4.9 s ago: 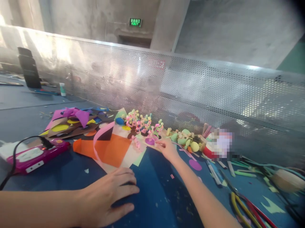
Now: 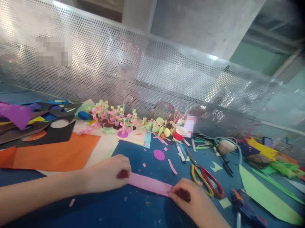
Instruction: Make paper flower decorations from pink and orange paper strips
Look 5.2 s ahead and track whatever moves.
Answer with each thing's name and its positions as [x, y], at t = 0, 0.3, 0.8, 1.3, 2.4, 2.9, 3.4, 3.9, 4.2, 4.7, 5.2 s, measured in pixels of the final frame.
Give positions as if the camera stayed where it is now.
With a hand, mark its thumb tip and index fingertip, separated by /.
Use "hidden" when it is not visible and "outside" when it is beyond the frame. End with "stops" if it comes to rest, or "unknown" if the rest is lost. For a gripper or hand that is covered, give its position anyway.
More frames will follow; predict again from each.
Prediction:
long pink paper strip: [149, 184] [150, 183] [148, 183] [147, 181] [145, 178] [146, 178] [147, 178] [146, 177] [146, 178] [146, 178] [151, 183]
left hand: [126, 179]/[126, 183] [126, 177]/[126, 180] [128, 177]/[122, 178] [133, 177]/[144, 170] [159, 227]/[166, 194] [158, 227]/[167, 195] outside/[173, 195] outside/[174, 195] outside/[174, 196] outside/[173, 196] [145, 186]/[151, 185]
right hand: [173, 192]/[174, 198] [172, 190]/[174, 196] [171, 190]/[176, 197] [171, 190]/[176, 197] [182, 196]/[184, 200] [182, 194]/[186, 201] [180, 194]/[186, 200] [173, 191]/[183, 189] [177, 191]/[185, 190] [188, 190]/[186, 189] [168, 197]/[162, 196]

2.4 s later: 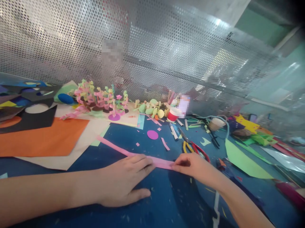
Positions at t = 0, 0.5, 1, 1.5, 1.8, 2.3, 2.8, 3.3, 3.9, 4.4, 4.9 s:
long pink paper strip: [136, 155] [138, 155] [138, 156] [137, 155] [137, 155] [136, 155] [141, 159] [139, 159] [138, 159] [127, 157] [124, 158]
left hand: [150, 194]/[158, 167] [150, 194]/[159, 168] [156, 194]/[164, 168] [156, 194]/[165, 167] [156, 195]/[165, 168] [156, 195]/[164, 168] [136, 163]/[142, 161] [127, 157]/[131, 159] [125, 157]/[133, 162] [113, 156]/[120, 158] [104, 157]/[110, 158]
right hand: [172, 167]/[174, 170] [172, 166]/[176, 171] [171, 166]/[177, 171] [164, 164]/[174, 162] [168, 164]/[175, 162] [178, 162]/[177, 161] [159, 170]/[154, 169] [156, 173]/[146, 166] [148, 175]/[140, 166] [136, 175]/[128, 164] [136, 172]/[127, 162]

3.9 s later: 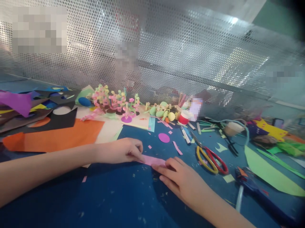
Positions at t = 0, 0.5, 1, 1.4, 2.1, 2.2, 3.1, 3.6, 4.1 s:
long pink paper strip: [152, 161] [141, 159] [138, 159] [135, 158] [127, 156] [126, 156] [133, 157] [141, 161] [150, 163]
left hand: [140, 159]/[147, 164] [128, 157]/[135, 159] [120, 157]/[125, 158] [119, 157]/[125, 158] [108, 154]/[116, 151] [107, 153]/[113, 150] [116, 163]/[120, 164] [118, 165]/[126, 162] [116, 158]/[121, 161]
right hand: [162, 178]/[153, 168] [151, 177]/[142, 165] [150, 174]/[141, 164] [144, 176]/[136, 162] [132, 170]/[125, 161] [128, 171]/[122, 159] [132, 175]/[125, 160] [155, 183]/[147, 166] [182, 190]/[171, 175]

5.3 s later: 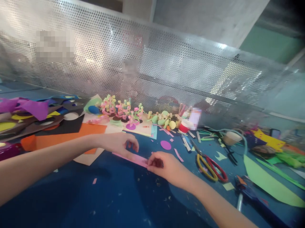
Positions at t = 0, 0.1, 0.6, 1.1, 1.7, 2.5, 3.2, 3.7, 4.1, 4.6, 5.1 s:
long pink paper strip: [143, 162] [151, 157] [159, 162] [155, 165] [155, 173] [155, 176] [152, 177] [158, 173] [160, 170] [163, 165] [161, 157]
left hand: [134, 159]/[136, 153] [135, 126]/[141, 142] [159, 127]/[165, 132] [158, 140]/[160, 137] [160, 149]/[161, 151] [161, 152]/[157, 158] [160, 154]/[155, 158] [161, 154]/[160, 156] [160, 152]/[158, 156] [161, 151]/[161, 152] [160, 149]/[161, 151]
right hand: [149, 167]/[149, 167] [153, 160]/[155, 160] [163, 154]/[158, 151] [165, 144]/[161, 153] [165, 143]/[165, 150] [166, 142]/[166, 146] [164, 144]/[165, 149] [164, 142]/[164, 150] [163, 144]/[163, 149] [162, 146]/[161, 151] [162, 145]/[163, 153]

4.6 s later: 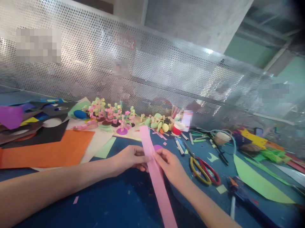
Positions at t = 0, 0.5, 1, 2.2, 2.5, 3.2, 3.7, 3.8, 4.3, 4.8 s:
long pink paper strip: [156, 174] [153, 166] [148, 152] [143, 140] [134, 117] [134, 117] [133, 116] [133, 116] [135, 117] [135, 118]
red and yellow scissors: [198, 163] [198, 163] [198, 163] [205, 162] [198, 164] [170, 170] [171, 171] [172, 171] [171, 177] [171, 177]
left hand: [153, 159]/[154, 159] [152, 156]/[153, 158] [147, 148]/[148, 150] [145, 142]/[146, 143] [138, 123]/[139, 124] [138, 123]/[139, 124] [138, 123]/[139, 125] [138, 123]/[140, 125] [139, 123]/[140, 125] [140, 125]/[142, 126]
right hand: [154, 153]/[154, 158] [154, 152]/[156, 160] [153, 155]/[156, 164] [198, 161]/[202, 170] unknown

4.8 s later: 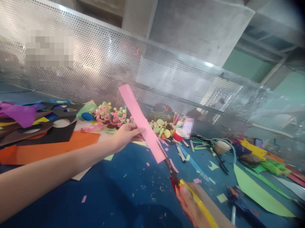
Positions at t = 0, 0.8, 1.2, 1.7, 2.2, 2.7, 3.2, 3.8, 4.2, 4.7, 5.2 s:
long pink paper strip: [142, 124] [144, 122] [144, 123] [146, 126] [147, 127] [148, 128] [149, 133] [150, 134] [151, 136] [152, 142] [152, 144]
red and yellow scissors: [176, 180] [174, 173] [175, 176] [174, 172] [174, 170] [174, 173] [171, 170] stops
left hand: [146, 130]/[148, 131] [149, 132]/[150, 134] [149, 131]/[150, 131] [150, 134]/[151, 134] [152, 135]/[153, 136] [152, 135]/[153, 136] [153, 138]/[154, 141] [151, 133]/[153, 135] [152, 134]/[153, 136] [154, 137]/[154, 140] [151, 131]/[152, 135]
right hand: [178, 184]/[187, 204] [178, 178]/[180, 203] [178, 177]/[182, 198] [178, 176]/[178, 200] [177, 171]/[175, 187] [175, 173]/[181, 191] [172, 170]/[171, 193] [170, 169]/[169, 186] [171, 171]/[169, 191] [169, 171]/[172, 190] [172, 172]/[170, 189]

